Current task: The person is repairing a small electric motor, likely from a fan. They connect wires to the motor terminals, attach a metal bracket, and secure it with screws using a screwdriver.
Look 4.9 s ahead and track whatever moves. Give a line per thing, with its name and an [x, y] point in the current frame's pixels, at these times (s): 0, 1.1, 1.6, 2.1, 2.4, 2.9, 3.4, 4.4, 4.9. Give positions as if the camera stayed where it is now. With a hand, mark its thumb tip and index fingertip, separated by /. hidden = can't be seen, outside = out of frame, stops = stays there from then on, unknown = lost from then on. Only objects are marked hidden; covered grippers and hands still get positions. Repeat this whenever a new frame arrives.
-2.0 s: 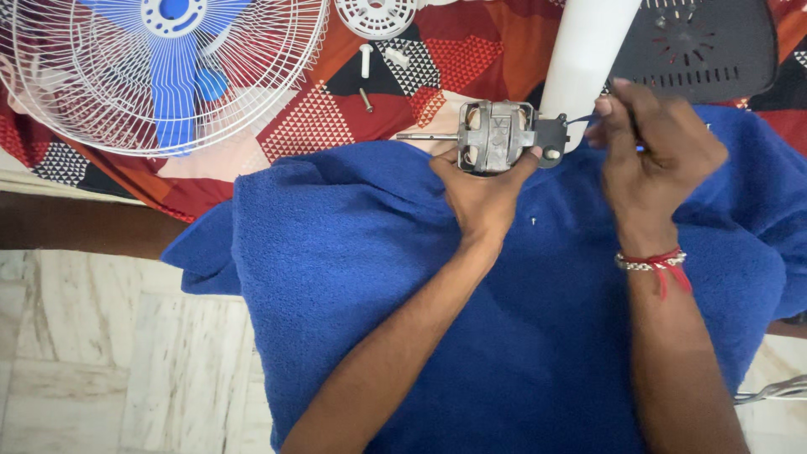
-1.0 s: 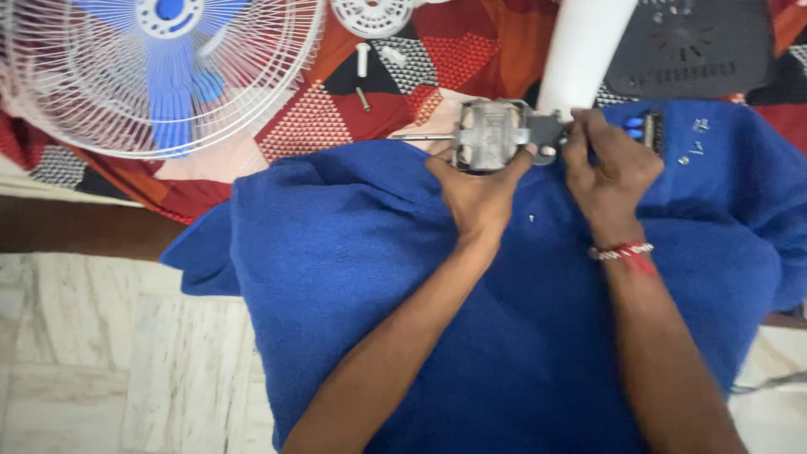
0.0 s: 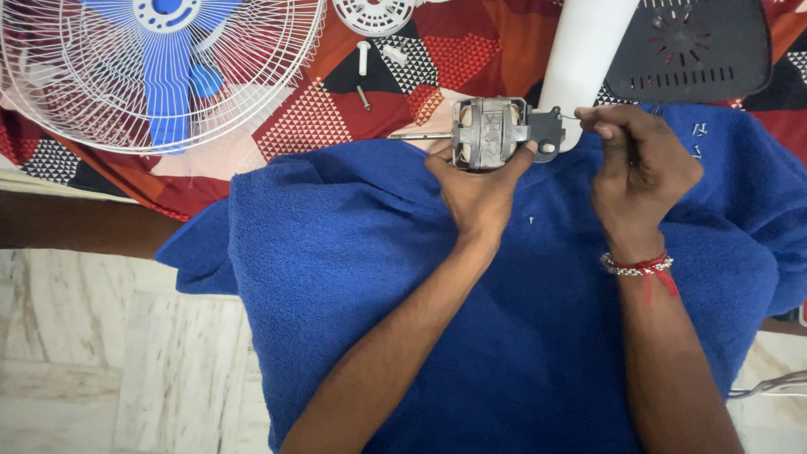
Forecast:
metal fan motor with black gearbox: [492, 132] [501, 138] [504, 142] stops
small screwdriver: [576, 119] hidden hidden hidden hidden hidden [574, 140] [581, 138] [585, 138]
left hand: [529, 144]/[459, 139] [534, 151]/[466, 147] [538, 155]/[465, 149] stops
right hand: [605, 116]/[599, 117] [612, 107]/[619, 92] [595, 144]/[597, 143] [573, 159]/[597, 155] [577, 138]/[583, 146] [574, 148]/[601, 137] [611, 163]/[596, 142] [589, 159]/[605, 147] [575, 141]/[600, 130]

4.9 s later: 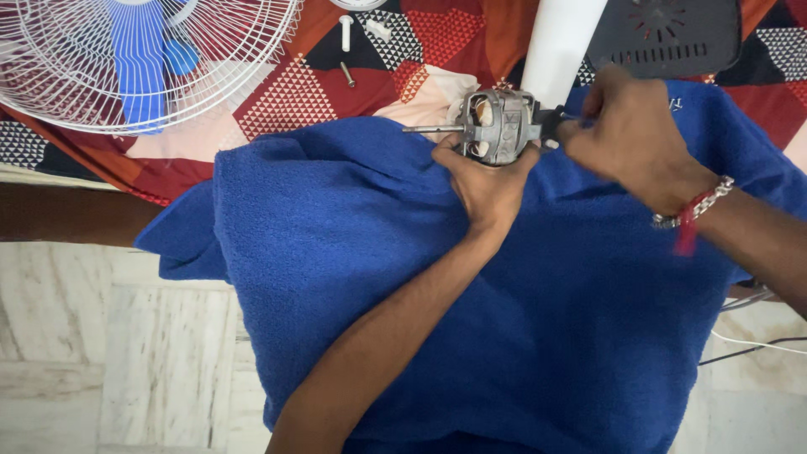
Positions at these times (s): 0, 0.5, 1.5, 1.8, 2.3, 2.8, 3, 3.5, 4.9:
small screwdriver: [580, 119] [571, 117] [589, 92] [596, 84] [578, 118] [576, 118] stops
right hand: [571, 122]/[594, 111] [598, 138]/[596, 122] [584, 143]/[585, 121] [606, 85]/[622, 87] [587, 137]/[598, 120] [582, 132]/[598, 117] [584, 139]/[591, 121] [581, 137]/[587, 117] [582, 128]/[602, 121]

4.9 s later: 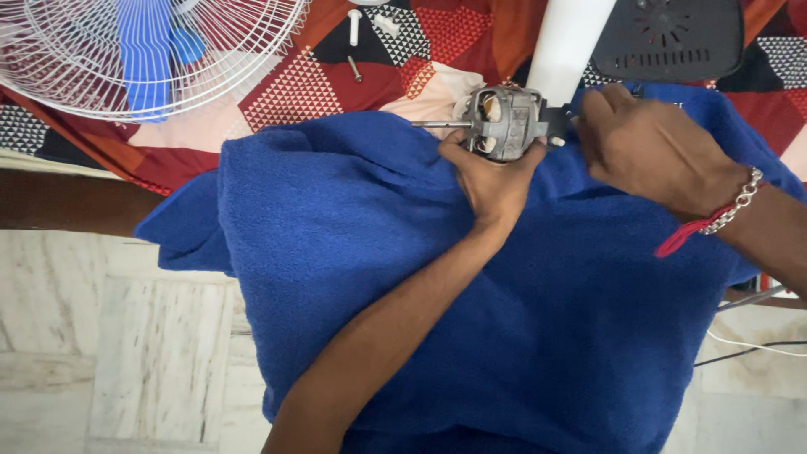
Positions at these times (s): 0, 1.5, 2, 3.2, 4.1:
right hand: [585, 129]/[604, 123] [577, 133]/[605, 112] [589, 118]/[588, 138] [609, 135]/[611, 117] [598, 136]/[601, 118]

